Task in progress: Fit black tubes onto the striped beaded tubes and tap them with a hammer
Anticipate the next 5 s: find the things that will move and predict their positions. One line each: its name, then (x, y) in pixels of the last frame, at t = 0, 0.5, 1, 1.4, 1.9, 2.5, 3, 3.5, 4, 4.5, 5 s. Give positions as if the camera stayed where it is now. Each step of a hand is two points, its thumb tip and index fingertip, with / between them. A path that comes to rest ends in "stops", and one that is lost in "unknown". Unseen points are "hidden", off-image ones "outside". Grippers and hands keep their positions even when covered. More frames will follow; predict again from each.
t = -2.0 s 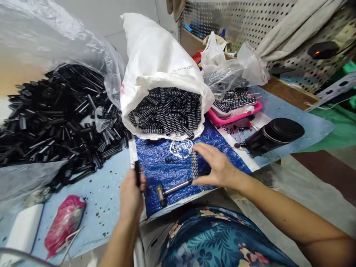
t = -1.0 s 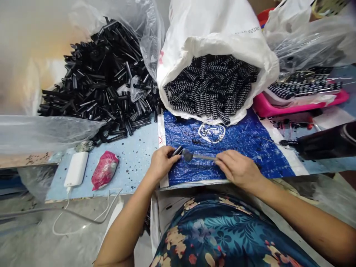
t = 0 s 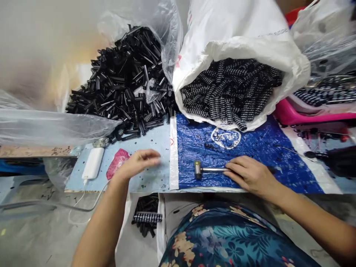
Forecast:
small hammer with black handle: (220, 171) (236, 169) stops
black plastic tube: hidden (157, 126) (156, 131) (150, 122) (213, 152) (213, 155) (207, 161) (208, 153) (205, 152) (210, 159) (202, 159)
striped beaded tube: hidden (238, 121) (259, 132) (236, 148) (229, 148) (221, 173) (235, 150) (229, 151) (214, 161) (216, 167) (204, 163)
left hand: (154, 161)/(154, 158) (156, 125)/(154, 128) (155, 132)/(152, 134) (153, 125)/(149, 124) (228, 157)/(216, 155) (220, 153)/(215, 161) (213, 156)/(210, 157) (223, 156)/(214, 155) (208, 152)/(210, 161) (217, 158)/(216, 159) (205, 159)/(201, 157)
right hand: (226, 174)/(224, 169) (236, 124)/(240, 122) (262, 129)/(252, 128) (239, 132)/(225, 139) (233, 135)/(223, 140) (227, 159)/(218, 159) (244, 135)/(223, 143) (239, 135)/(221, 140) (215, 180)/(223, 146) (213, 184)/(222, 153) (211, 187)/(218, 150)

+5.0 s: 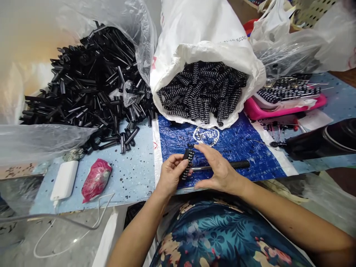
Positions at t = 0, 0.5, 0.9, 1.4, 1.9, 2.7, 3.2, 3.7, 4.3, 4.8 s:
small hammer with black handle: (210, 168) (195, 157) (186, 178) (199, 167) (208, 162) (208, 162) (208, 162) (208, 162) (203, 165) (189, 157)
black plastic tube: (185, 160) (172, 160) (172, 159) hidden hidden hidden hidden hidden hidden hidden
striped beaded tube: (188, 164) (174, 161) (175, 160) hidden hidden hidden hidden hidden hidden hidden
black plastic tube: hidden hidden (131, 138) (130, 134) (144, 143) (177, 155) (189, 147) (187, 153) (165, 153) (169, 153)
striped beaded tube: hidden hidden hidden hidden (209, 110) (206, 144) (196, 142) (191, 160) (168, 155) (172, 154)
left hand: (188, 160)/(185, 158) (178, 165)/(171, 163) (178, 165)/(169, 162) (133, 140)/(131, 137) (142, 148)/(141, 145) (183, 151)/(179, 148) (202, 150)/(197, 151) (187, 151)/(190, 153) (171, 155)/(168, 153) (174, 163)/(166, 160)
right hand: (196, 187)/(199, 150) (200, 161)/(197, 157) (190, 180)/(188, 176) (201, 158)/(199, 153) (208, 116)/(211, 106) (204, 126)/(193, 136) (202, 151)/(197, 122) (191, 178)/(196, 145) (204, 166)/(201, 161) (193, 162)/(186, 156)

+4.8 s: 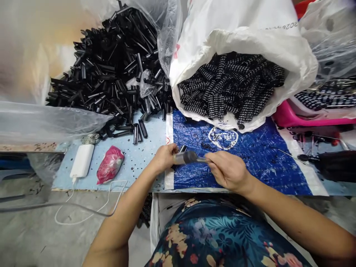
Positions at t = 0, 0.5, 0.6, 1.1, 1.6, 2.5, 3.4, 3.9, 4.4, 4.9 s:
small hammer with black handle: (206, 159) (218, 164) (217, 163) (221, 162) (221, 162) (221, 162) (221, 162) (221, 162) (218, 165) (207, 166)
black plastic tube: (181, 151) (138, 189) hidden hidden hidden hidden hidden hidden hidden hidden
striped beaded tube: (184, 152) (139, 194) hidden hidden hidden hidden hidden hidden hidden hidden
black plastic tube: hidden hidden hidden hidden (160, 125) (164, 138) (200, 156) (205, 155) (178, 154) (181, 152)
striped beaded tube: hidden hidden hidden hidden (216, 107) (219, 142) (211, 152) (209, 164) (181, 155) (183, 154)
left hand: (185, 161)/(177, 157) (156, 186)/(150, 178) (166, 161)/(163, 157) (205, 123)/(204, 114) (168, 134)/(162, 138) (166, 139)/(164, 138) (214, 159)/(208, 160) (209, 155)/(208, 151) (185, 156)/(182, 153) (185, 161)/(177, 157)
right hand: (209, 165)/(201, 157) (220, 167)/(217, 162) (216, 167)/(216, 160) (215, 111)/(220, 105) (213, 111)/(217, 110) (222, 129)/(209, 138) (208, 176)/(220, 142) (205, 175)/(218, 149) (219, 165)/(217, 162) (211, 169)/(205, 161)

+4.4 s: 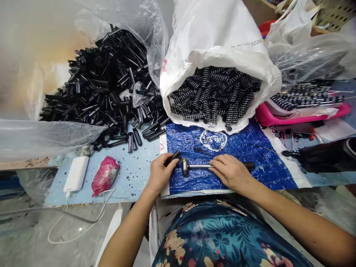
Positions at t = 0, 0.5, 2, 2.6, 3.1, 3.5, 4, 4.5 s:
small hammer with black handle: (210, 166) (198, 167) (213, 164) (213, 164) (213, 164) (213, 164) (208, 168) (199, 168)
black plastic tube: hidden hidden (175, 150) (195, 153) (197, 156) (196, 154) (172, 157) (175, 157)
striped beaded tube: hidden hidden (215, 146) (205, 147) (201, 163) (198, 163) (175, 159) (177, 158)
left hand: (178, 160)/(176, 157) (180, 165)/(172, 161) (180, 148)/(175, 148) (210, 157)/(206, 157) (197, 153)/(201, 155) (200, 156)/(198, 154) (176, 160)/(175, 157) (178, 166)/(171, 162)
right hand: (211, 167)/(209, 163) (202, 170)/(197, 163) (215, 128)/(206, 138) (210, 153)/(205, 132) (201, 177)/(208, 150) (197, 173)/(203, 147) (210, 170)/(208, 165) (205, 170)/(199, 164)

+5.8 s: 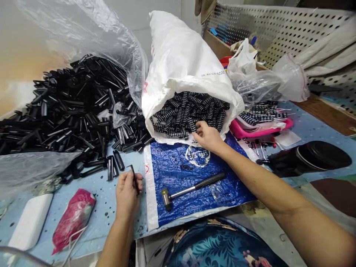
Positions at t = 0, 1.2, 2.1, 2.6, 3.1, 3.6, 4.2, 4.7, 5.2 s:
small hammer with black handle: (193, 188) (193, 188) (193, 188) (191, 176) (180, 202) (211, 199) stops
black plastic tube: (134, 179) (180, 180) (182, 188) (159, 182) (159, 180) hidden hidden hidden hidden
striped beaded tube: (194, 127) (188, 176) (186, 191) (162, 183) (161, 181) hidden hidden hidden hidden
black plastic tube: hidden hidden hidden hidden hidden hidden (116, 157) (124, 169) (180, 182)
striped beaded tube: hidden hidden hidden hidden hidden hidden (178, 138) (202, 169) (203, 182)
left hand: (135, 169)/(134, 175) (195, 180)/(191, 182) (184, 181)/(186, 182) (163, 187)/(159, 185) (165, 185)/(157, 183) unknown
right hand: (193, 135)/(196, 127) (192, 208)/(193, 157) (186, 217)/(186, 173) (196, 183)/(192, 178) (185, 203)/(182, 198) (211, 199)/(209, 190) (183, 142)/(182, 139) (201, 152)/(192, 161) (203, 162)/(191, 168)

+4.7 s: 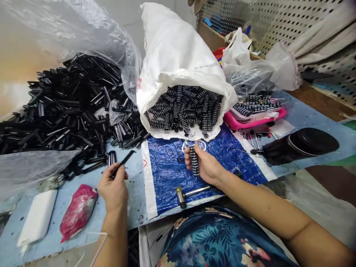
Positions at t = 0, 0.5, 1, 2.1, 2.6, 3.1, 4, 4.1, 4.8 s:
small hammer with black handle: (207, 188) (207, 188) (207, 188) (195, 172) (175, 198) (189, 184) (191, 181) stops
black plastic tube: (122, 164) (174, 173) (175, 174) (162, 177) (161, 176) outside hidden hidden hidden
striped beaded tube: (194, 160) (194, 172) (183, 180) (165, 178) (164, 177) outside hidden hidden hidden
black plastic tube: hidden hidden hidden hidden hidden hidden (105, 165) (127, 170) (161, 173)
striped beaded tube: hidden hidden hidden hidden hidden hidden (200, 146) (199, 157) (196, 172)
left hand: (123, 166)/(119, 163) (181, 171)/(178, 168) (177, 173)/(182, 177) (167, 183)/(162, 181) (169, 181)/(160, 179) (113, 172)/(113, 173) (112, 164)/(109, 166) (130, 166)/(125, 168) (159, 167)/(154, 170)
right hand: (193, 144)/(186, 153) (195, 154)/(184, 160) (187, 201)/(187, 168) (197, 177)/(192, 174) (178, 201)/(177, 197) (188, 187)/(187, 180) (198, 139)/(194, 138) (197, 142)/(191, 147) (191, 155)/(185, 161)

